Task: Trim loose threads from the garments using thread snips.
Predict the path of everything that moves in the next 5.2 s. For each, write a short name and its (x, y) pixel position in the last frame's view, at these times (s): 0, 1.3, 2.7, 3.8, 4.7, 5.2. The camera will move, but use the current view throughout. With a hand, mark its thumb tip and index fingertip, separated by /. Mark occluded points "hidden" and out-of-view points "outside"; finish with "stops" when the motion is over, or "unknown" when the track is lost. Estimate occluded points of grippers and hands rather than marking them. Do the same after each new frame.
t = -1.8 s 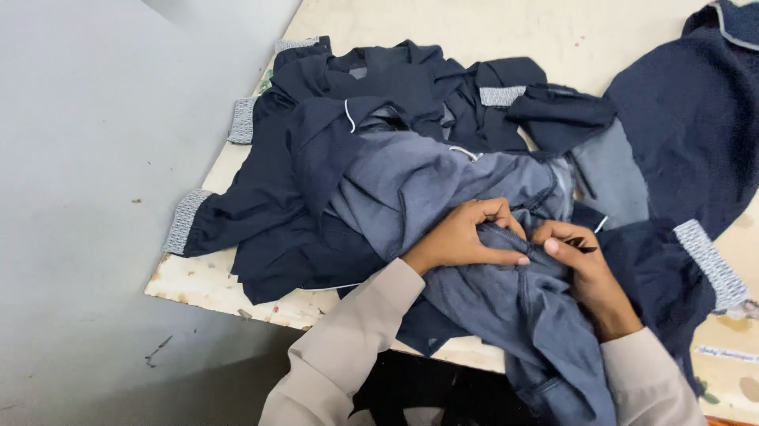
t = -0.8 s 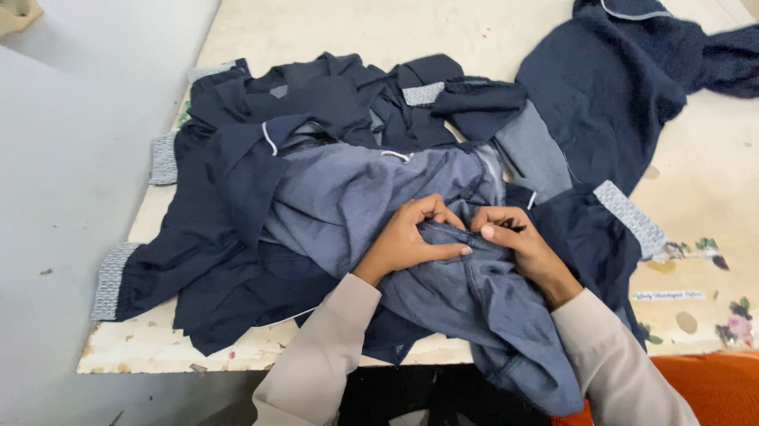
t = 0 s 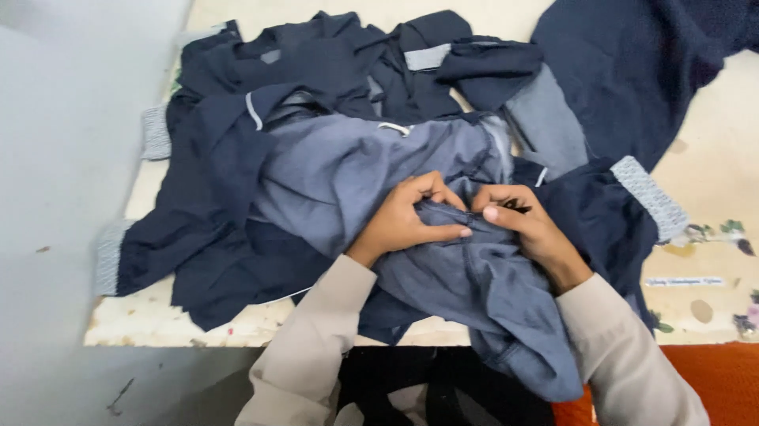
teal-handled thread snips: (514, 207) (516, 204) (515, 205) (484, 241) (497, 219) (539, 203)
left hand: (466, 233)/(435, 211) (463, 234)/(433, 213) (464, 231)/(429, 209) (457, 218)/(412, 206) (454, 218)/(409, 201) (458, 225)/(409, 202)
right hand: (482, 211)/(477, 213) (488, 211)/(481, 210) (482, 210)/(479, 208) (472, 215)/(466, 207) (485, 218)/(485, 205) (501, 207)/(516, 182)

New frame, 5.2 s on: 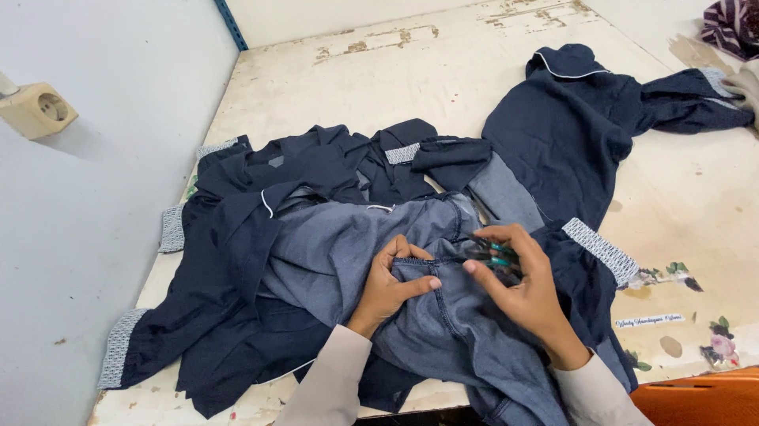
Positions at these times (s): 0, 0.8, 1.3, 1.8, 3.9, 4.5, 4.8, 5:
navy shirt with grey-blue inside: (379, 254) (380, 255) (381, 253) (393, 256) (462, 214) (392, 231) stops
teal-handled thread snips: (496, 254) (497, 272) (497, 273) (491, 312) hidden (540, 262) (488, 308) (495, 306)
left hand: (439, 281)/(397, 265) (439, 276)/(400, 264) (440, 278)/(402, 262) (424, 273)/(421, 300) (224, 151)/(221, 152) (403, 311)/(398, 280) (434, 378)/(424, 330) (424, 351)/(428, 331)
right hand: (468, 261)/(475, 240) (476, 265)/(470, 254) (466, 272)/(476, 245) (472, 283)/(471, 267) (715, 75)/outside (498, 251)/(507, 270) (456, 301)/(482, 323) (464, 300)/(487, 326)

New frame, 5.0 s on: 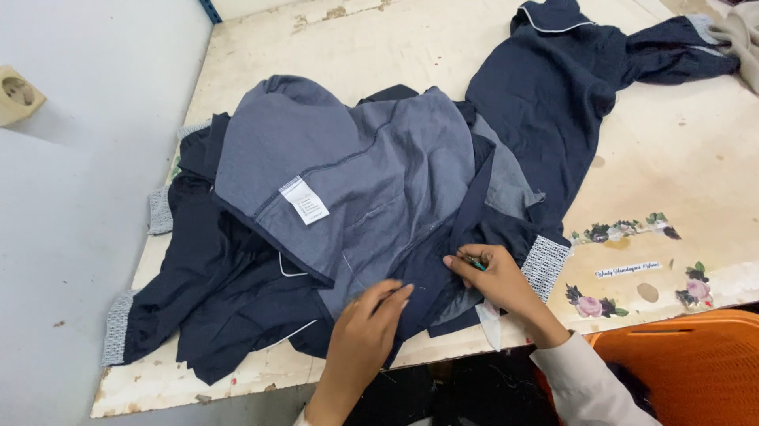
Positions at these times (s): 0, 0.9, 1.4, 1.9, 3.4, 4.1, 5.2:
teal-handled thread snips: (474, 262) (449, 283) (441, 290) (443, 283) (530, 300) (647, 310) (538, 335)
left hand: (405, 306)/(409, 288) (416, 274)/(412, 273) (403, 272)/(401, 268) (372, 293)/(372, 277) (433, 328)/(436, 330) (462, 313)/(464, 311) (438, 275)/(453, 299)
right hand: (444, 257)/(467, 281) (433, 280)/(457, 272) (428, 286)/(447, 284) (427, 284)/(449, 272) (515, 295)/(499, 278) (611, 294)/(596, 315) (510, 344)/(513, 329)

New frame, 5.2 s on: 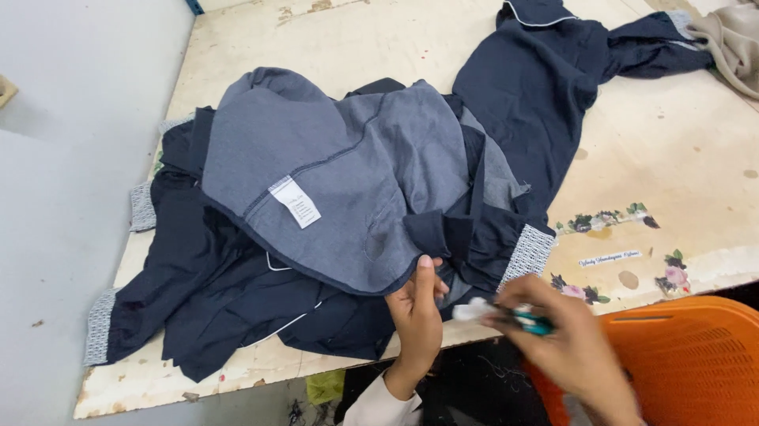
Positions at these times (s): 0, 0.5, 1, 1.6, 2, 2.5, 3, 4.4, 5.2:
navy shirt with grey-blue inside: (356, 189) (362, 190) (380, 202) (385, 217) (385, 217) (379, 232) (377, 224) (424, 206) (426, 220)
teal-handled thread snips: (522, 318) (606, 335) (560, 351) (495, 350) (497, 347) (599, 259) (486, 300) (675, 327) (506, 356)
small white scrap: (472, 311) (478, 367) stops
left hand: (424, 263)/(439, 286) (474, 298)/(480, 300) (462, 317)/(449, 294) (465, 376)/(459, 334) (433, 337)/(415, 309) (402, 353)/(385, 321) (361, 335)/(356, 307) (387, 288)/(369, 259) (439, 333)/(419, 301)
right hand: (494, 328)/(498, 313) (560, 335)/(568, 285) (545, 348)/(541, 301) (489, 357)/(473, 320) (494, 344)/(469, 333) (567, 243)/(562, 265) (464, 299)/(474, 270) (611, 294)/(623, 297) (483, 353)/(483, 329)

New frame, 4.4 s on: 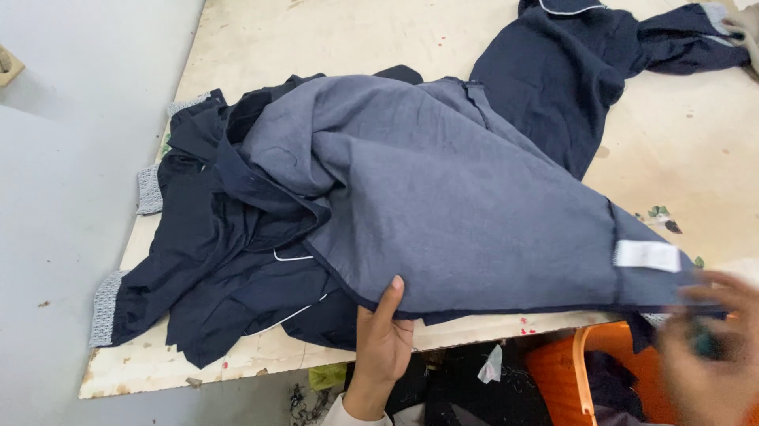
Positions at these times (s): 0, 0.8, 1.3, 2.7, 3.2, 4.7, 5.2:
navy shirt with grey-blue inside: (439, 201) (442, 216) (444, 215) (454, 213) (451, 212) (437, 187) (448, 216)
teal-handled thread snips: (702, 341) (518, 361) (491, 354) (493, 344) (502, 350) (738, 254) (583, 304)
left hand: (396, 284)/(378, 253) (448, 332)/(428, 298) (453, 347)/(433, 300) (454, 341)/(450, 345) (424, 313)/(418, 323) (299, 242)/(268, 214) (410, 346)/(354, 301)
right hand: (634, 302)/(646, 305) (495, 356)/(496, 331) (467, 360)/(482, 338) (466, 345)/(474, 336) (498, 343)/(483, 342) (715, 229)/(718, 223) (524, 327)/(561, 266)

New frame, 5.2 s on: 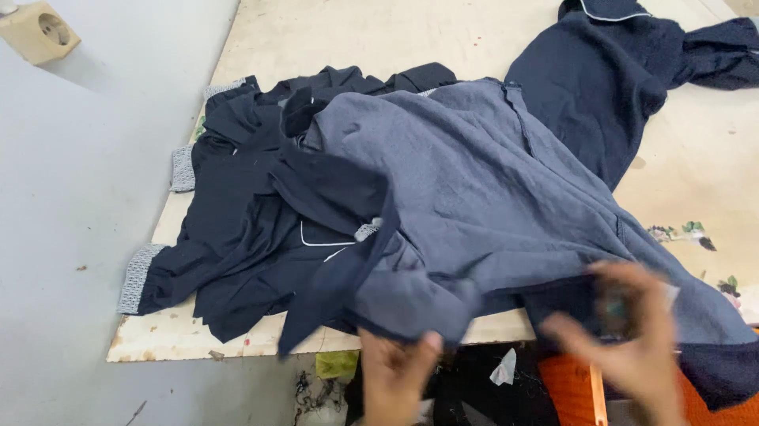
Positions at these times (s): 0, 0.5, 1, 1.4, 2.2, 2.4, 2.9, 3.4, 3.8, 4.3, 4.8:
navy shirt with grey-blue inside: (480, 213) (471, 216) (471, 219) (475, 218) (476, 217) (479, 214) (479, 217) (472, 219) (441, 244) (433, 242) (443, 259)
teal-handled thread snips: (614, 311) (493, 325) (447, 359) (446, 359) (514, 389) (489, 367) (458, 359) outside outside (447, 425) outside
left hand: (434, 338)/(378, 291) (383, 340)/(331, 301) (412, 352)/(374, 302) (420, 354)/(380, 302) (418, 346)/(403, 329) (425, 353)/(398, 312) (428, 357)/(391, 303) (356, 351)/(272, 353) (240, 383)/(249, 382) outside/(321, 408) (354, 416)/(385, 373)
right hand: (549, 329)/(593, 271) (480, 356)/(483, 308) (450, 365)/(455, 347) (450, 367)/(457, 348) (474, 391)/(482, 363) (462, 364)/(479, 347) (459, 360)/(472, 350) (418, 402)/(408, 394) outside outside/(429, 414) (433, 406)/(420, 395)

